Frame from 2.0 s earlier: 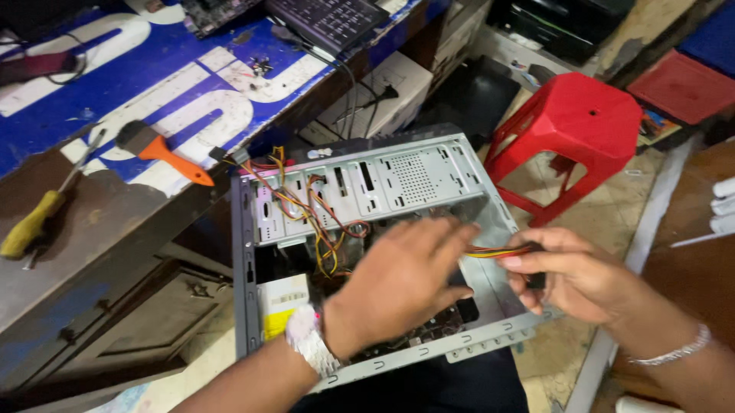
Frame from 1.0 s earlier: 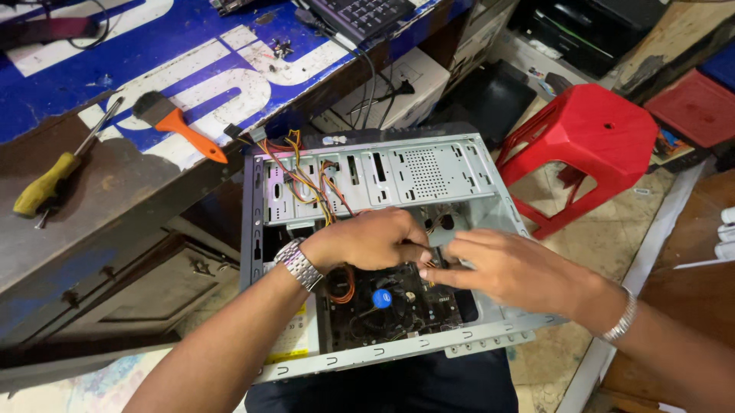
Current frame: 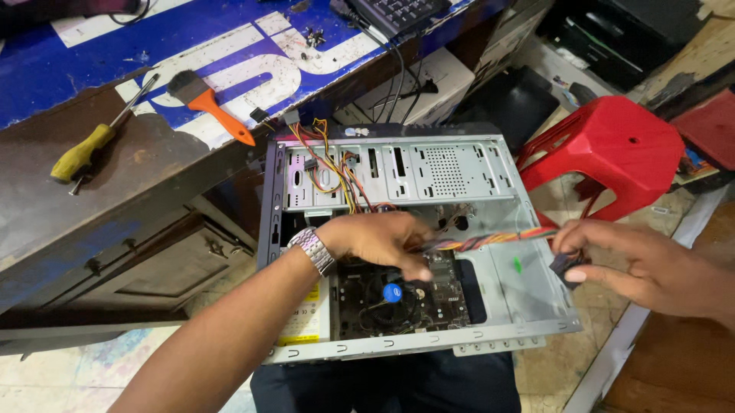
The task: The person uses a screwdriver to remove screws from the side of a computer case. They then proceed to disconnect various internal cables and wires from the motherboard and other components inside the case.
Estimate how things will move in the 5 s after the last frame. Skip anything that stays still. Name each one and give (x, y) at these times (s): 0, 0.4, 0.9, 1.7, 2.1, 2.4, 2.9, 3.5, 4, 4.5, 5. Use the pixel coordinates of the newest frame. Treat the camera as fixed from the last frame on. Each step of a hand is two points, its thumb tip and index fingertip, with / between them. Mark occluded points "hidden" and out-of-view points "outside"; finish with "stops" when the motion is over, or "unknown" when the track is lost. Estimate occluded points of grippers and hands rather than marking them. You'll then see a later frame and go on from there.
thick multicolored motherboard power cable: (488, 240) (470, 243) (414, 231) (420, 234) (419, 246) (408, 255) (381, 243) (382, 243) (383, 243) stops
left hand: (431, 279)/(427, 264) (393, 251)/(392, 250) (373, 231)/(364, 235) (348, 238)/(344, 245) (363, 247)/(359, 236) (361, 250)/(355, 239) (333, 227)/(332, 233) (335, 229)/(342, 237) (336, 231)/(345, 237) (340, 230)/(349, 238) (345, 229)/(352, 237)
right hand: (573, 275)/(558, 261) (548, 263)/(537, 250) (446, 263)/(435, 259) (478, 271)/(458, 260) (472, 240)/(464, 225) (452, 250)/(451, 249) (397, 253)/(397, 239) (399, 251)/(402, 236) (395, 251)/(403, 234) (394, 248)/(399, 232) (400, 246)/(405, 235)

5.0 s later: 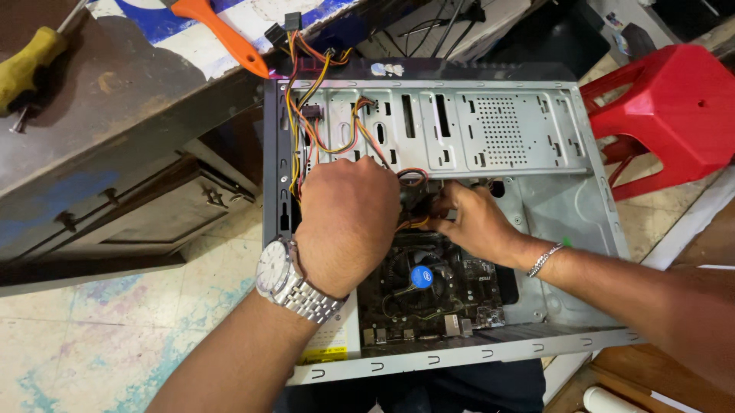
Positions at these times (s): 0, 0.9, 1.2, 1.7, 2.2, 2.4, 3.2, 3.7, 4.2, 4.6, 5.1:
thick multicolored motherboard power cable: (413, 223) (427, 224) (414, 225) (416, 220) (406, 227) (400, 230) (405, 222) (398, 221) (387, 238) (403, 219) (394, 219)
left hand: (365, 201)/(372, 211) (375, 185)/(385, 200) (368, 188)/(375, 204) (377, 184)/(384, 195) (365, 196)/(372, 206) (360, 189)/(371, 207) (378, 225)/(385, 217) (378, 250)/(392, 210) (400, 261)/(427, 230) (377, 228)/(375, 237) (382, 232)/(374, 232)
right hand: (425, 222)/(433, 209) (403, 231)/(418, 208) (421, 238)/(428, 231) (398, 224)/(418, 215) (403, 230)/(416, 226) (394, 228)/(408, 224) (396, 220)/(409, 222) (399, 226)/(419, 220) (391, 259)/(398, 260) (418, 225)/(428, 234) (412, 224)/(421, 228)

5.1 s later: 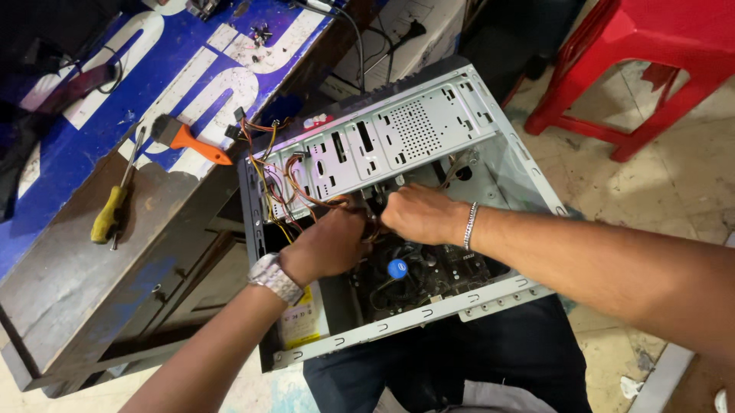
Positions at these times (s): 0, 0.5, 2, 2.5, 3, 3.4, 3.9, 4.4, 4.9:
thick multicolored motherboard power cable: (373, 227) (382, 224) (382, 224) (378, 224) (376, 222) (374, 226) (344, 232) (347, 231) (360, 227)
yellow and black CPU power cable: (264, 158) (264, 158) (264, 158) (264, 158) (264, 158) (264, 158) (264, 158) (264, 158) (278, 164)
left hand: (362, 241)/(358, 242) (363, 218)/(364, 223) (372, 210)/(367, 219) (357, 213)/(354, 222) (356, 201)/(356, 212) (356, 214)/(357, 220) (310, 251)/(324, 238) (298, 244)/(295, 234) (319, 214)/(293, 227)
right hand: (393, 227)/(404, 228) (396, 225)/(401, 228) (382, 227)/(404, 222) (395, 221)/(403, 218) (396, 220)/(405, 214) (392, 229)/(399, 231) (380, 231)/(374, 221) (381, 235)/(390, 238) (342, 219)/(334, 203)

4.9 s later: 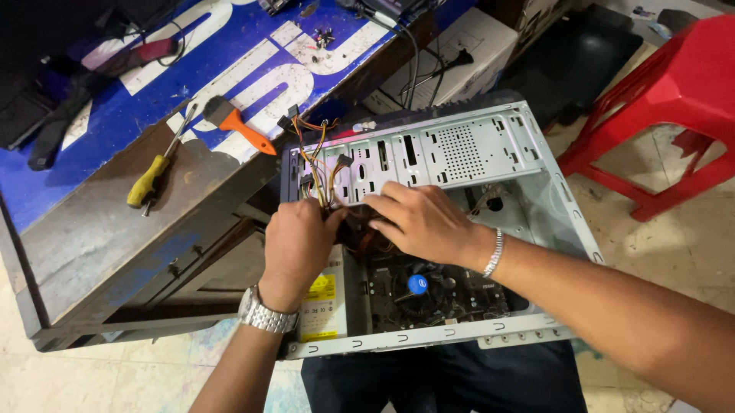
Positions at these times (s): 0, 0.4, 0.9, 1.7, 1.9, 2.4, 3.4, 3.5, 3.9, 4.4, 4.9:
red, yellow and black drive power cables: (316, 174) (319, 174) (320, 182) (295, 164) (299, 162) (276, 175) (263, 192) (259, 194) (253, 197) (280, 203) (224, 201)
yellow and black CPU power cable: (315, 163) (320, 164) (316, 165) (293, 141) (300, 130) (282, 166) (240, 166) (237, 166) (227, 170) (244, 193) (184, 203)
left hand: (347, 217)/(319, 226) (335, 225)/(328, 221) (332, 209)/(328, 201) (318, 166)/(314, 173) (319, 165)/(311, 173) (284, 203)/(291, 215) (249, 197)/(264, 203) (246, 203)/(263, 206) (248, 222)/(245, 209) (241, 231)/(244, 225) (215, 223)/(205, 222)
right hand: (371, 226)/(365, 209) (368, 212)/(369, 207) (398, 189)/(390, 174) (415, 152)/(411, 143) (398, 188)/(391, 188) (398, 273)/(383, 273) (477, 243)/(479, 249) (478, 231)/(481, 240) (472, 239)/(471, 243) (360, 243)/(337, 216) (394, 182)/(381, 162)

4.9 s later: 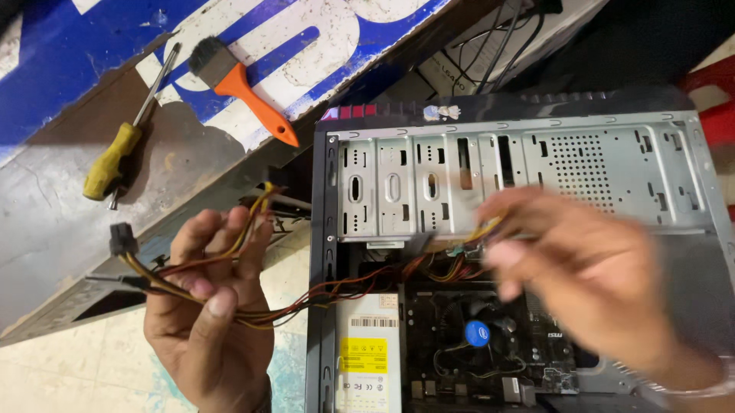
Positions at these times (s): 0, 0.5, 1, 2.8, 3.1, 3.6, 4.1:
red, yellow and black drive power cables: (247, 287) (257, 301) (278, 308) hidden hidden hidden (294, 202)
yellow and black CPU power cable: (178, 293) (107, 318) (212, 335) hidden hidden hidden hidden
left hand: (228, 297)/(211, 294) (184, 320)/(167, 327) (241, 328)/(243, 331) unknown
right hand: (509, 258)/(489, 218) (671, 161)/(665, 135) (482, 283)/(427, 256) unknown

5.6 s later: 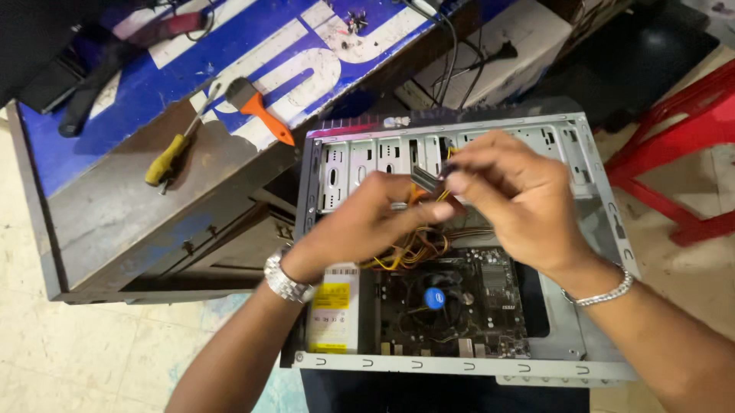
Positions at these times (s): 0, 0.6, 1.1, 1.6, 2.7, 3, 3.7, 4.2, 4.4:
red, yellow and black drive power cables: (411, 201) (313, 168) (491, 157) (447, 164) (407, 168) stops
yellow and black CPU power cable: (442, 195) (456, 183) (526, 124) (567, 86) (377, 247) (370, 246) (392, 270) (401, 277) (402, 277)
left hand: (445, 217)/(412, 235) (266, 82)/(319, 97) (497, 190)/(500, 169) (332, 165)/(352, 130) (370, 256)/(384, 255) (367, 260)/(362, 248) (353, 257)/(355, 224) stops
right hand: (452, 183)/(449, 168) (545, 124)/(544, 114) (487, 164)/(483, 142) (533, 105)/(516, 101) (396, 270)/(388, 249) (391, 271)/(378, 250) (401, 317)/(420, 323) (409, 328)/(404, 329) (412, 325)/(405, 325)

